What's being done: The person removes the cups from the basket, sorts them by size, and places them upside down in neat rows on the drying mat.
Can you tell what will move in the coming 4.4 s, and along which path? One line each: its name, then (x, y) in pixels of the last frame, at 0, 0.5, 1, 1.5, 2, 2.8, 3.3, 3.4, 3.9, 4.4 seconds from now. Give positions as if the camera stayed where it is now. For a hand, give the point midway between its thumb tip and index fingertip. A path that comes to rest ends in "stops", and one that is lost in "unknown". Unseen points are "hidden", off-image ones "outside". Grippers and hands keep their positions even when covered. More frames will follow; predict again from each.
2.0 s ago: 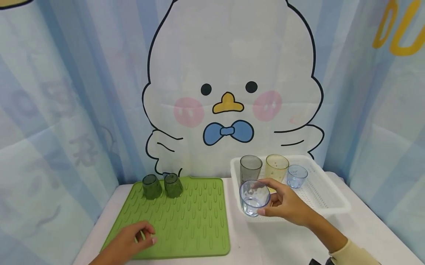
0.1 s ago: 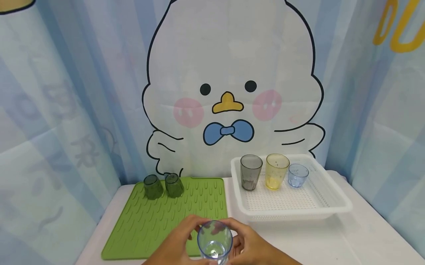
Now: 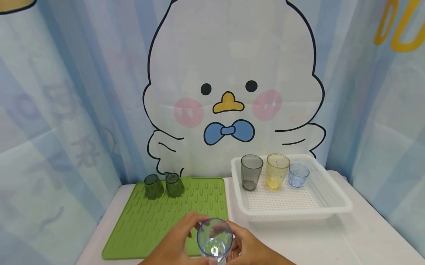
small clear blue cup: (215, 240) (214, 239) (216, 237) (216, 238) (213, 239) (203, 235) (194, 219) (193, 214) (188, 198) (187, 186)
left hand: (217, 235) (215, 233) (207, 233) (208, 235) (209, 239) (195, 246) (163, 246) (156, 244) (129, 238) (119, 244)
right hand: (216, 245) (210, 245) (224, 238) (226, 232) (223, 228) (207, 223) (200, 206) (199, 202) (192, 187) (189, 178)

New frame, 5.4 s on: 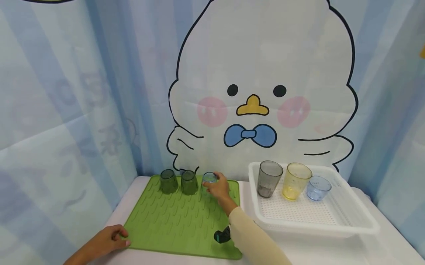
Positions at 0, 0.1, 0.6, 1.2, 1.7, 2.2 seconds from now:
right hand: (209, 177) (209, 177) (208, 176) (214, 174) (215, 189) (265, 186)

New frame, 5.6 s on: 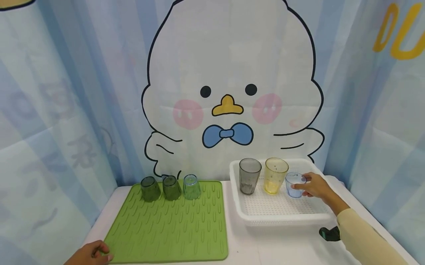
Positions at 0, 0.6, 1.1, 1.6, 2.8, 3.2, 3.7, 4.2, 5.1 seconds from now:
small clear blue cup: (296, 185) (301, 182) (286, 186) (251, 210) (221, 246) (222, 243) (217, 241) (221, 240) (218, 245)
right hand: (298, 180) (303, 178) (288, 181) (254, 208) (228, 242) (216, 247) (216, 250) (230, 239) (227, 235)

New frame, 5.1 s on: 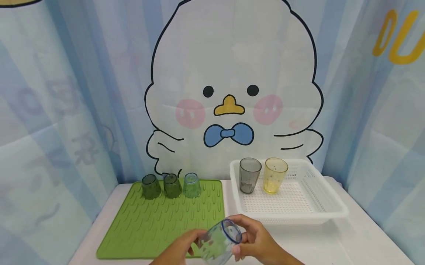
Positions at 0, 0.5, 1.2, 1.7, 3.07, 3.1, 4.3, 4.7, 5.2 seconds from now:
small clear blue cup: (219, 241) (215, 244) (213, 213) (210, 192) (212, 186) stops
left hand: (210, 244) (206, 246) (169, 244) (134, 237) (115, 242) stops
right hand: (229, 232) (220, 233) (216, 202) (211, 182) (212, 178) (213, 178) (213, 179) (214, 176) (210, 179)

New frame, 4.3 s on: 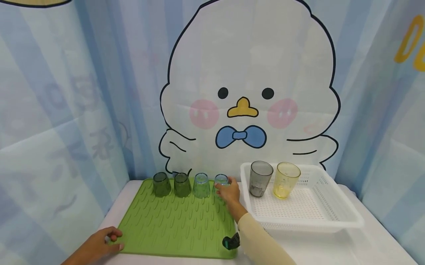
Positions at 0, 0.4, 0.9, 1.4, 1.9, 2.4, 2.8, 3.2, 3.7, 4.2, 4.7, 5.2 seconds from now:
tall clear yellow cup: (286, 180) (286, 180) (286, 180) (286, 180) (286, 180) (286, 180) (286, 181) (285, 182) (292, 187) (298, 189) (294, 196) (273, 224)
left hand: (128, 239) (128, 239) (128, 239) (128, 240) (128, 240) (128, 241) (128, 241) (128, 241) (131, 240) (146, 231) (169, 227) (192, 227)
right hand: (223, 180) (224, 177) (221, 180) (243, 184) (287, 163) (295, 167) (292, 172) (290, 176) (295, 177) (300, 178) (297, 186) (276, 214)

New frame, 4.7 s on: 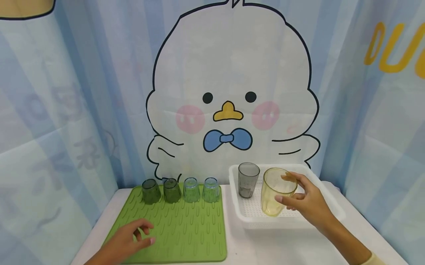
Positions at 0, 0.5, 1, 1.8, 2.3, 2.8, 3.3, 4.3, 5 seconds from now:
tall clear yellow cup: (276, 192) (256, 220) (234, 242) (216, 251) (213, 253) (209, 248) (212, 245) (216, 245) (219, 251)
left hand: (157, 232) (180, 230) (200, 236) (214, 244) (214, 246) (210, 243) (213, 238) (197, 236) (192, 244)
right hand: (281, 183) (260, 211) (239, 233) (223, 246) (220, 247) (217, 249) (206, 253) (229, 247) (235, 245)

